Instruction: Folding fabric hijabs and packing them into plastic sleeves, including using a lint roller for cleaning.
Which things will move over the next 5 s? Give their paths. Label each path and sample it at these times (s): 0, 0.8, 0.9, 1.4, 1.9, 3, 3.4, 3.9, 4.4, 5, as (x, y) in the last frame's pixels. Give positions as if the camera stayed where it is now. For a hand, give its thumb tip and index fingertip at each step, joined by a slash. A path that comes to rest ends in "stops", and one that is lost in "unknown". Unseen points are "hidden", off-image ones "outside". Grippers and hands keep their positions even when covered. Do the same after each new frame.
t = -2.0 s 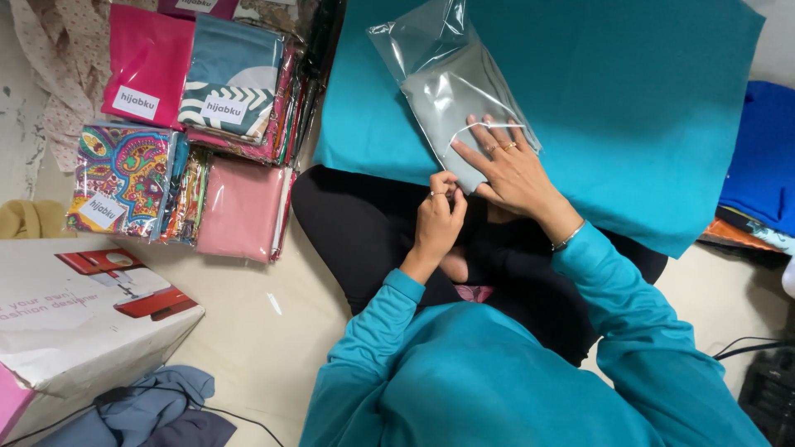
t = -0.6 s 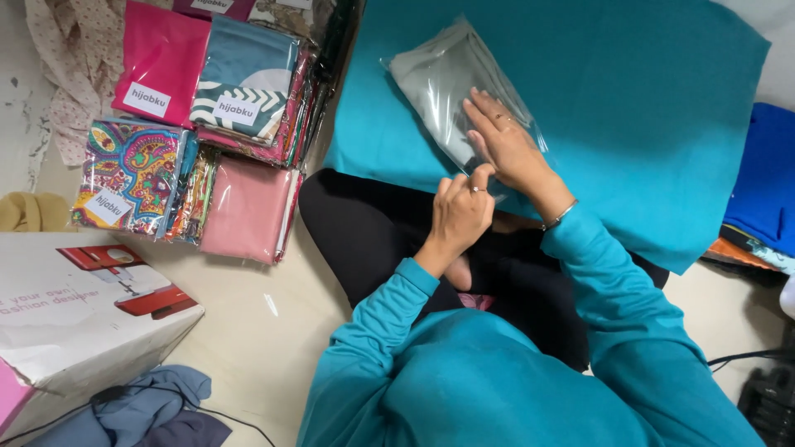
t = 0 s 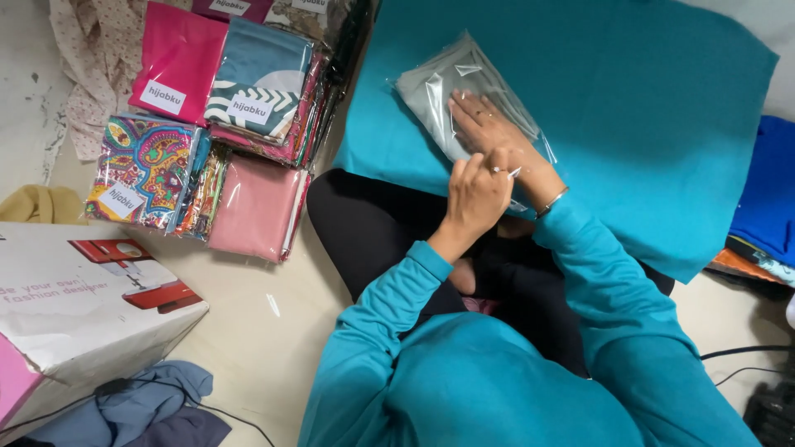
grey folded hijab: (466, 106) (463, 106) (459, 106) (461, 104) (462, 106) (474, 115) (534, 160) (543, 137) (465, 128) (489, 139)
clear plastic sleeve: (475, 118) (476, 120) (476, 120) (475, 119) (475, 119) (484, 125) (543, 134) (558, 104) (481, 135) (503, 148)
left hand: (504, 166)/(505, 152) (507, 183)/(515, 155) (506, 183)/(516, 154) (469, 112)/(456, 79) (465, 125)/(449, 82) (494, 168)/(500, 162) (504, 110)/(494, 102) (499, 74)/(485, 70) (598, 153)/(588, 125) (582, 209)/(582, 202)
right hand: (456, 136)/(451, 103) (438, 123)/(438, 84) (443, 125)/(449, 83) (451, 119)/(448, 71) (459, 122)/(455, 78) (551, 189)/(564, 153) (647, 123)/(663, 112) (648, 115)/(668, 102) (552, 201)/(554, 197) (564, 198)/(573, 203)

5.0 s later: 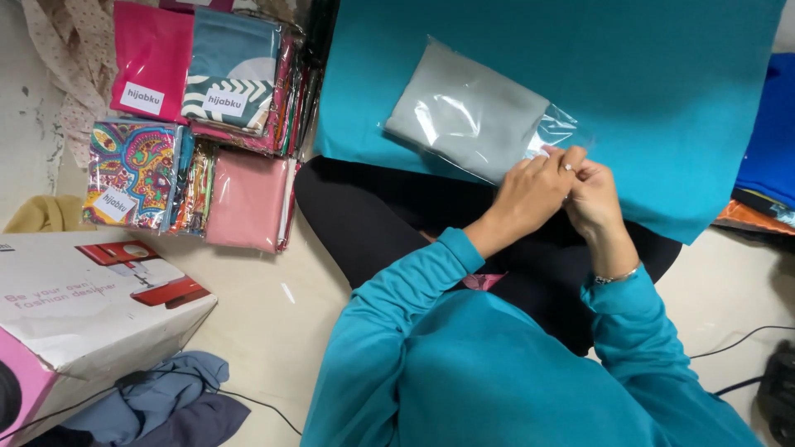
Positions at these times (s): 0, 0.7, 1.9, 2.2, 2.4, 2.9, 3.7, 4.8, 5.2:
grey folded hijab: (467, 112) (466, 111) (467, 110) (468, 113) (469, 113) (476, 117) (462, 108) (451, 97) (440, 92)
clear plastic sleeve: (482, 119) (485, 119) (483, 119) (483, 120) (484, 120) (490, 123) (473, 125) (456, 113) (445, 109)
left hand: (567, 173)/(567, 165) (473, 161)/(472, 169) (479, 160)/(476, 165) (482, 161)/(479, 161) (482, 161)/(477, 157) (484, 161)/(476, 155) (460, 131)/(434, 118) (452, 177)/(415, 159) (453, 186)/(442, 166)
right hand: (548, 163)/(557, 166) (527, 165)/(532, 148) (515, 146)/(524, 147) (516, 144)/(530, 144) (516, 147)/(532, 144) (524, 147)/(542, 148) (497, 172)/(517, 159) (459, 168)/(450, 154) (445, 157)/(437, 146)

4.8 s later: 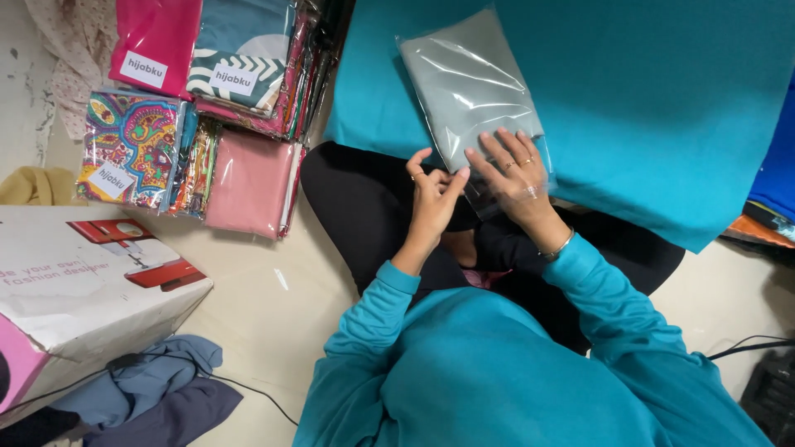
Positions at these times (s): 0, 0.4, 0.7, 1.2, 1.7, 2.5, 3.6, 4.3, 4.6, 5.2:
grey folded hijab: (472, 89) (461, 84) (463, 82) (462, 86) (530, 141) (499, 126) (500, 120) (495, 114) stops
clear plastic sleeve: (476, 107) (465, 101) (470, 100) (467, 107) (537, 122) (505, 102) (506, 99) (499, 98) (496, 110) (499, 109)
left hand: (466, 173)/(427, 152) (467, 182)/(457, 161) (459, 180)/(476, 164) (463, 187)/(461, 170) (484, 66)/(488, 72) (483, 42)/(474, 29) (468, 41)/(471, 26) (468, 47)/(474, 22) (456, 44)/(467, 40) (459, 57)/(471, 55)
right hand: (476, 164)/(468, 149) (461, 151)/(454, 139) (488, 204)/(485, 195) (529, 164)/(529, 157) (642, 80)/(659, 86) (560, 55)/(570, 38) (565, 53)/(565, 44) (557, 56)/(559, 48) (559, 51)/(562, 49) (558, 68)/(556, 66)

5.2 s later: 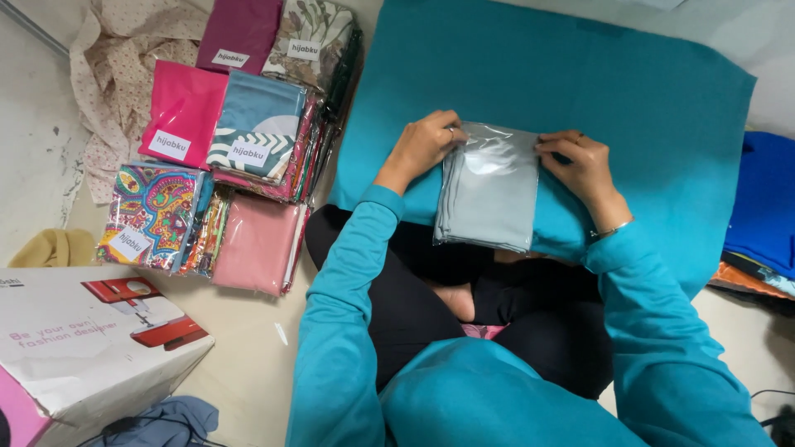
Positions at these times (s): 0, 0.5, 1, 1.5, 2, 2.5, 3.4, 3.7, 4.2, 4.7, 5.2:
grey folded hijab: (489, 187) (488, 189) (493, 193) (495, 196) (491, 192) (491, 193) (495, 194) (495, 196) (467, 253) (424, 327) (369, 329)
clear plastic sleeve: (489, 185) (488, 188) (493, 192) (495, 195) (491, 191) (491, 191) (495, 191) (495, 195) (469, 251) (424, 326) (369, 329)
left hand: (451, 141)/(461, 140) (480, 146)/(464, 131) (480, 153)/(474, 151) (486, 172)/(469, 156) (478, 171)/(469, 141) (477, 172)/(469, 138) (485, 182)/(483, 166) (523, 208)/(501, 159) (472, 239)/(457, 210) (390, 290)/(394, 293) (346, 308)/(331, 300)
right hand: (541, 149)/(540, 149) (541, 161)/(541, 163) (540, 162)/(542, 164) (559, 157)/(539, 141) (479, 183)/(485, 144) (478, 182)/(485, 142) (533, 144)/(541, 137) (529, 151)/(549, 130) (514, 201)/(529, 151) (456, 296)/(456, 283) (450, 288)/(441, 282)

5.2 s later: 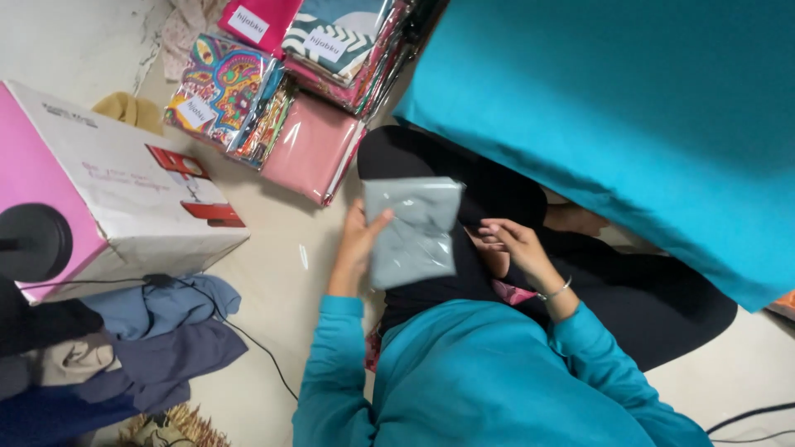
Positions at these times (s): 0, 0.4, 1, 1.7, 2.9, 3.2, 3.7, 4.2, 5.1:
grey folded hijab: (411, 231) (289, 162) (299, 144) (290, 138) stops
clear plastic sleeve: (411, 231) (289, 162) (299, 144) (290, 138) stops
royal blue hijab: outside outside outside outside outside (682, 204) (704, 180) (716, 89) (671, 91)
left hand: (393, 208)/(379, 201) (282, 141)/(269, 126) (289, 123)/(282, 106) (510, 110)/(519, 94) (704, 310)/(764, 237) (615, 236)/(618, 219) (552, 173)/(577, 179) outside (592, 209)/(612, 202)
right hand: (494, 225)/(484, 221) (526, 222)/(516, 216) (593, 263)/(579, 239) (768, 237)/(785, 230) outside (785, 167)/(755, 146) outside unknown

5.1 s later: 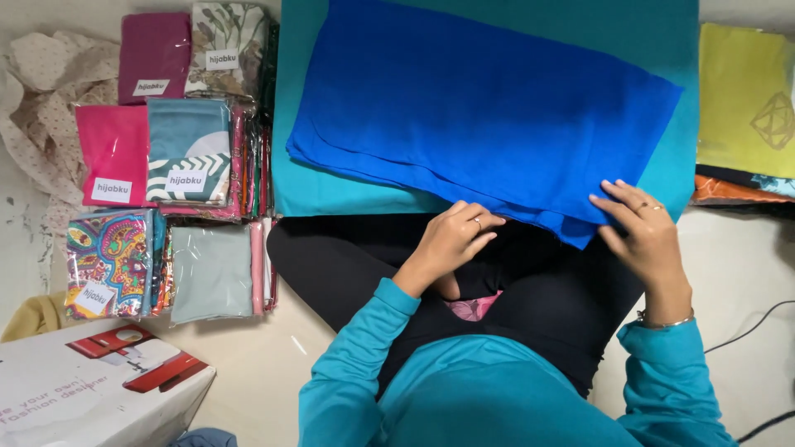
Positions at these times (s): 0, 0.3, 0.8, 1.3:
left hand: (490, 234)/(502, 221) (516, 237)/(524, 224) (524, 161)/(523, 156) (521, 138)/(524, 114)
right hand: (604, 227)/(597, 193) (642, 206)/(633, 180) (651, 167)/(650, 134) (587, 193)/(603, 124)

